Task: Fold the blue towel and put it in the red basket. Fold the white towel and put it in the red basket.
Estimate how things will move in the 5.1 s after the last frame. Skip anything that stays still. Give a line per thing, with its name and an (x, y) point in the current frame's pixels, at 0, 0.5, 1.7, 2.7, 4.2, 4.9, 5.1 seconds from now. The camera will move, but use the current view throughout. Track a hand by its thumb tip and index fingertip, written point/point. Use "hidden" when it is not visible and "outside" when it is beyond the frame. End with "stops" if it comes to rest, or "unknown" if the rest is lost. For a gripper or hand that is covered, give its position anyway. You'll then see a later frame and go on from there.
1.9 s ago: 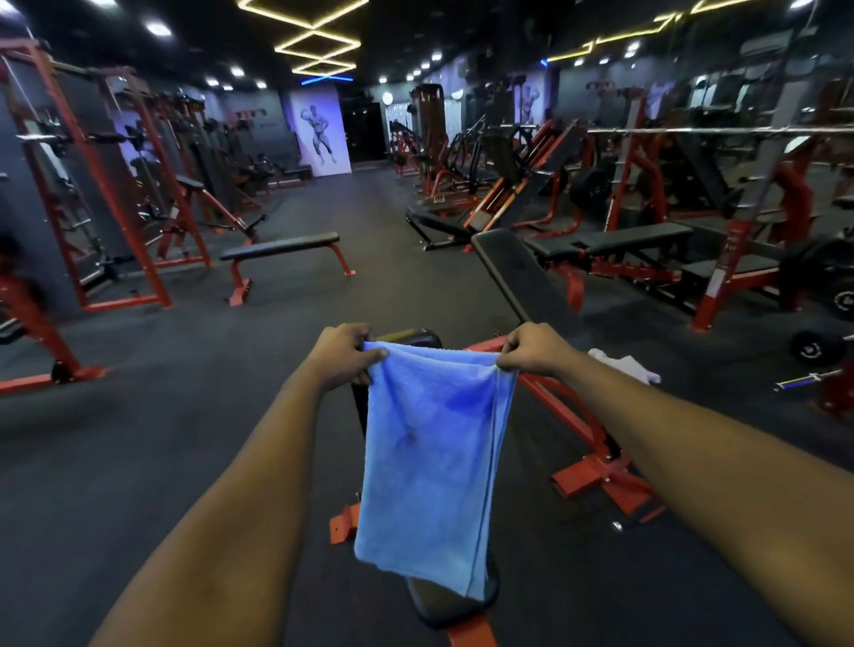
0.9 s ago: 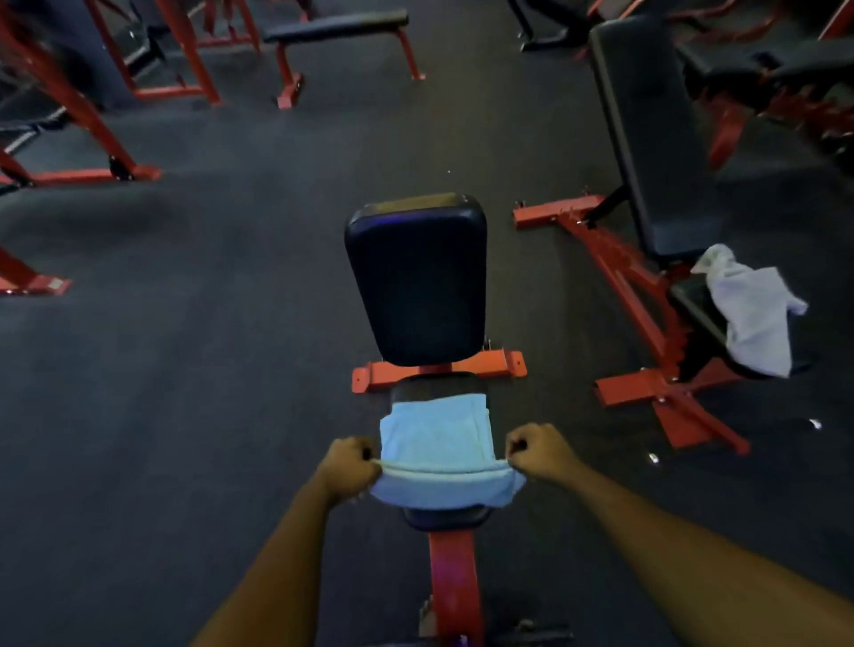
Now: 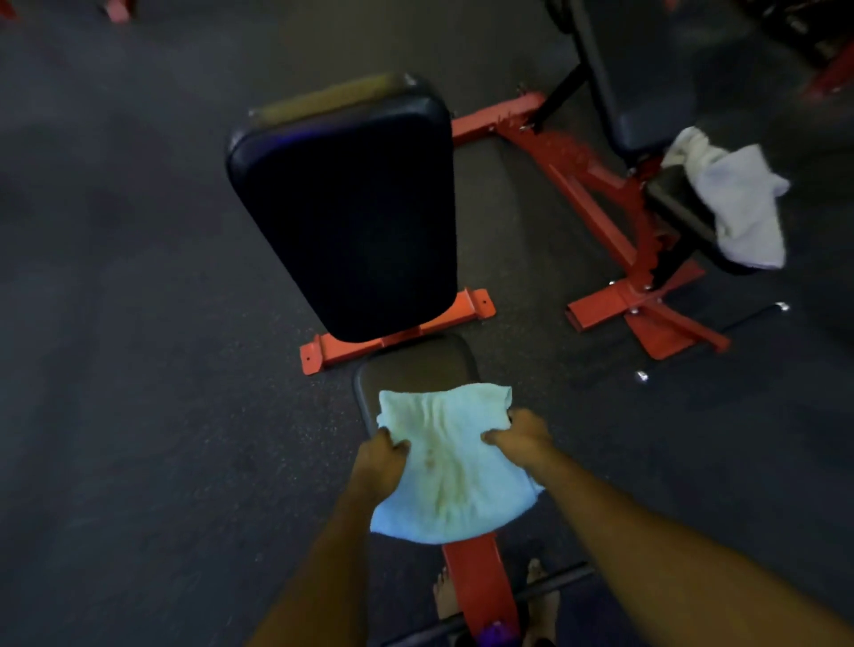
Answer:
blue towel: (452, 463) (744, 522) outside hidden hidden hidden hidden
white towel: (735, 197) (735, 197) (735, 197) (735, 197) (817, 117) outside outside
left hand: (405, 442)/(391, 439) (668, 456)/(636, 446) outside outside outside outside outside
right hand: (484, 435)/(498, 422) (833, 529)/(837, 518) outside outside outside/(852, 97) outside outside

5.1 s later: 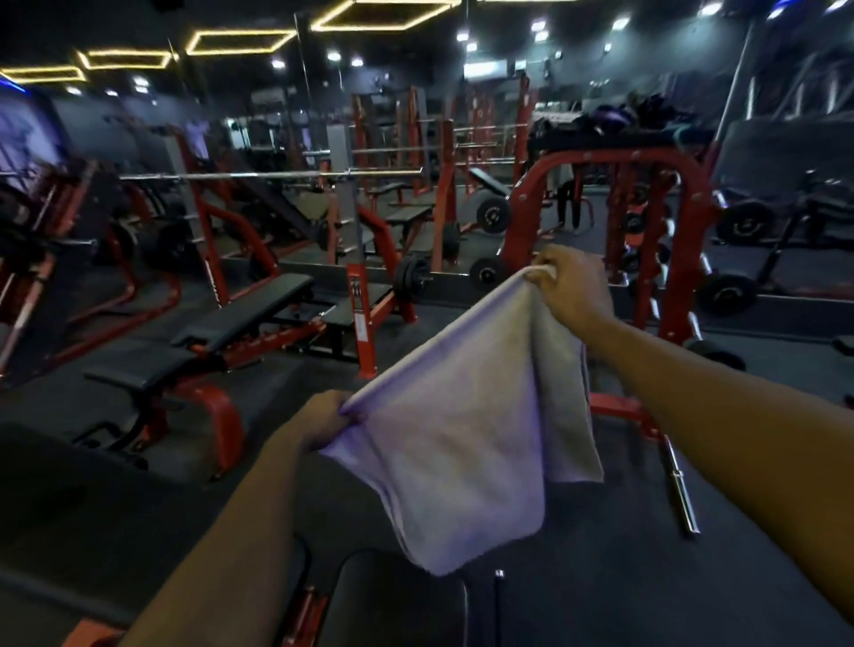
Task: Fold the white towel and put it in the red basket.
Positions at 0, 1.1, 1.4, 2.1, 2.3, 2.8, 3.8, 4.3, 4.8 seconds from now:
white towel: (467, 420) (460, 449) (463, 435) (397, 443) (395, 443) (349, 426) (402, 638) (412, 641) (562, 571)
left hand: (364, 420)/(361, 420) (426, 301)/(426, 301) (449, 319)/(424, 300) (380, 304)/(384, 285) (322, 327)/(324, 323) (291, 397)/(298, 389) (337, 569)/(318, 564) (377, 550)/(369, 555) (564, 522)/(550, 530)
right hand: (533, 273)/(536, 274) (438, 310)/(448, 315) (432, 298)/(443, 308) (446, 381)/(457, 374) (459, 364)/(453, 342) (430, 360)/(423, 357) (409, 547)/(421, 525) (411, 550)/(435, 551) (625, 532)/(641, 524)

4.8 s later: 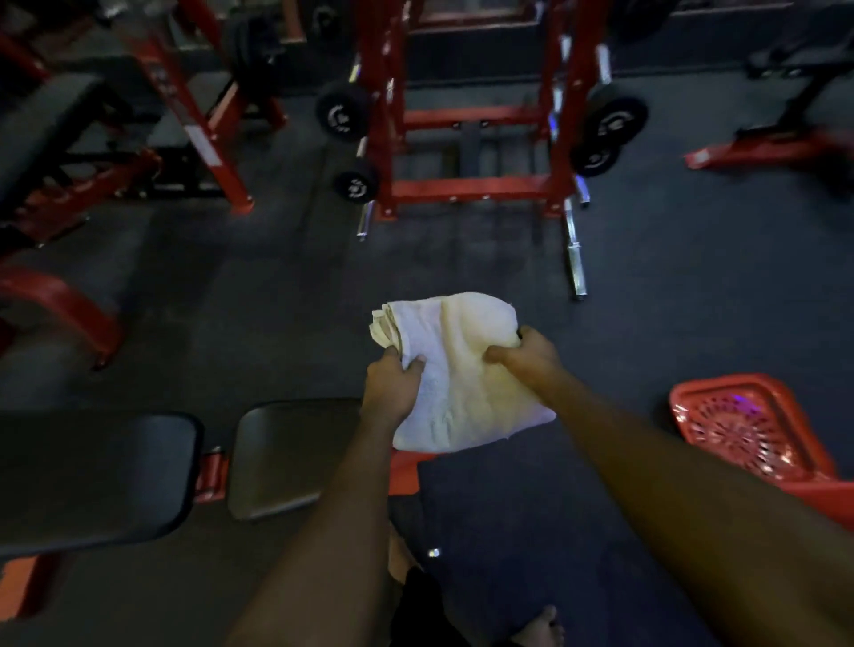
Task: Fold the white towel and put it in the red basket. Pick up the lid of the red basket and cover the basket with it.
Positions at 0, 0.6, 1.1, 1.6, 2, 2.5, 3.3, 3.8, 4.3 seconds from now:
white towel: (455, 371) (739, 456) (832, 574) (816, 567) stops
red perforated basket lid: (747, 430) (747, 430) (747, 430) (747, 430) (747, 430) (747, 430) (752, 438) outside outside
left hand: (420, 355)/(410, 363) outside outside outside outside outside (704, 348)/(701, 350) outside outside
right hand: (484, 349)/(507, 332) outside outside outside outside outside (707, 378)/(725, 388) outside outside

